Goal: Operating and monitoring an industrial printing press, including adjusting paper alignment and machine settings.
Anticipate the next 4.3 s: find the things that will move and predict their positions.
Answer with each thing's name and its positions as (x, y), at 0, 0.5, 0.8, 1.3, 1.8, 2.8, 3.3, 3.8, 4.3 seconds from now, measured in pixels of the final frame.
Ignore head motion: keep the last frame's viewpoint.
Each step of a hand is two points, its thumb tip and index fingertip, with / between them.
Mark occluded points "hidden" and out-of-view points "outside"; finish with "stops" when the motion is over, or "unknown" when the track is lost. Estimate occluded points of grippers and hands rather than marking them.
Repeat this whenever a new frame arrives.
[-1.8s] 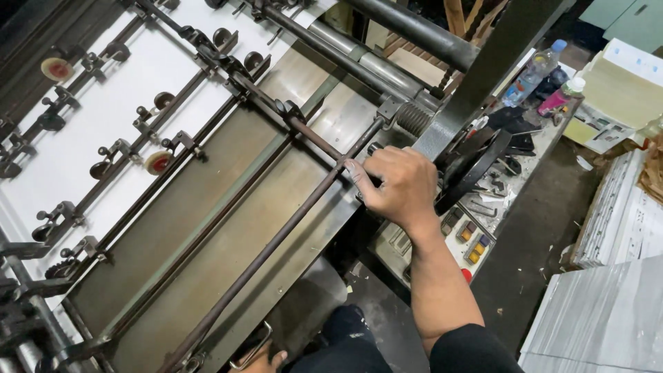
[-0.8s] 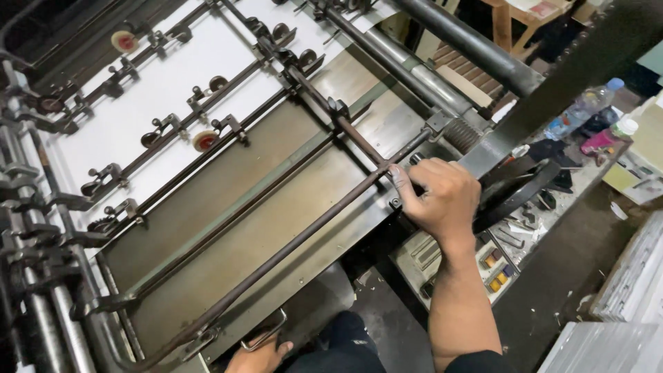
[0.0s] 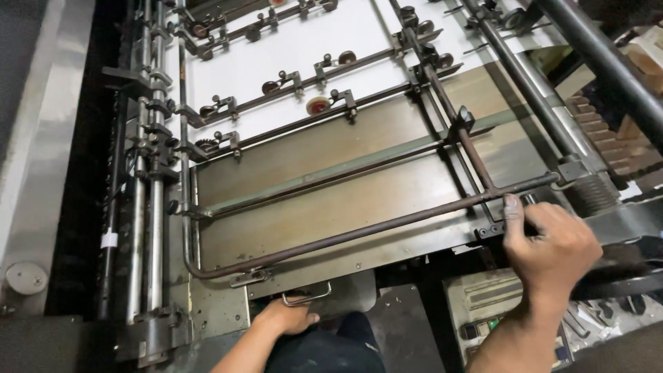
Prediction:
right hand: (517, 203)/(525, 224) (516, 203)/(525, 214) (515, 205)/(523, 218) (521, 204)/(531, 219) (533, 210)/(538, 223) (528, 203)/(528, 206) stops

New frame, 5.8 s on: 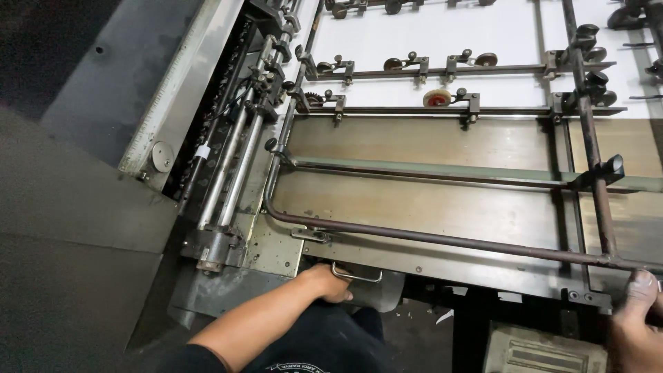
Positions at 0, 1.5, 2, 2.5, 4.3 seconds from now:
left hand: (349, 299)/(345, 285) (351, 290)/(349, 275) (348, 296)/(343, 283) (354, 296)/(359, 280) (326, 318)/(334, 312)
right hand: (640, 291)/(631, 284) (640, 295)/(623, 301) (646, 309)/(627, 309) (650, 307)/(647, 330) (652, 325)/(662, 368)

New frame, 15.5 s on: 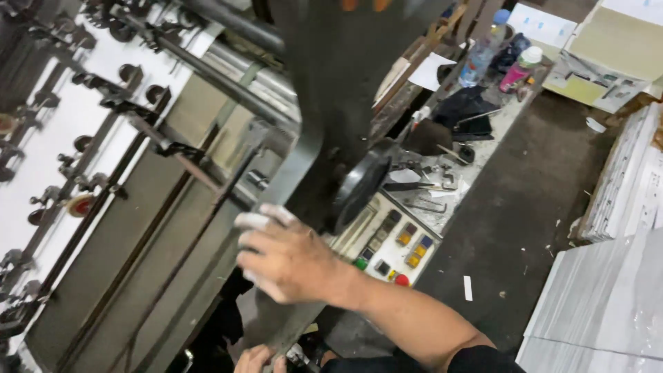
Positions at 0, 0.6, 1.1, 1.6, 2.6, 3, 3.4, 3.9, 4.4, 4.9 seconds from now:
brown wooden wedge: hidden hidden hidden (146, 156) (146, 156) (146, 156) (146, 159) (179, 172) stops
right hand: (254, 262)/(259, 255) (420, 264)/(419, 259) (398, 225)/(396, 219) (336, 169)/(324, 161) (188, 156)/(190, 158) (151, 154)/(158, 165) (151, 153)/(154, 159) (187, 167)/(191, 172) (185, 165)/(186, 169) (185, 164)/(187, 168)

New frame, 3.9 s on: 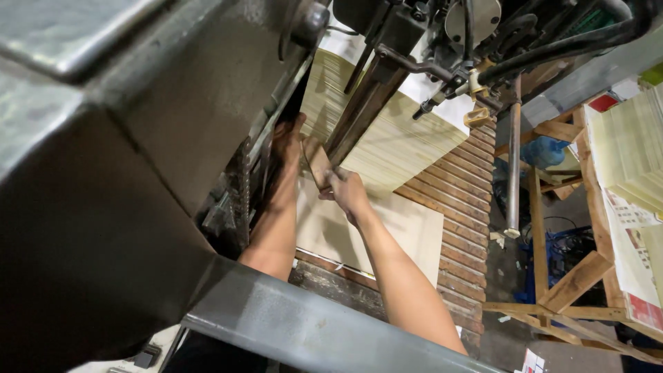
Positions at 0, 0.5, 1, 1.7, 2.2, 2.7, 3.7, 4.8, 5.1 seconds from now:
brown wooden wedge: (318, 164) (318, 159) (320, 160) (321, 153) (320, 149) (320, 147) hidden hidden hidden
left hand: (303, 116)/(300, 130) (301, 119)/(300, 113) (307, 123)/(304, 119) (304, 116)/(296, 111) (291, 117)/(292, 111) (245, 141)/(258, 133) (316, 187)/(336, 176) outside outside
right hand: (328, 172)/(323, 176) (329, 167)/(324, 166) (330, 168)/(325, 168) (330, 161)/(323, 162) (322, 153)/(317, 158) (323, 152)/(318, 150) (355, 246)/(359, 226) outside outside

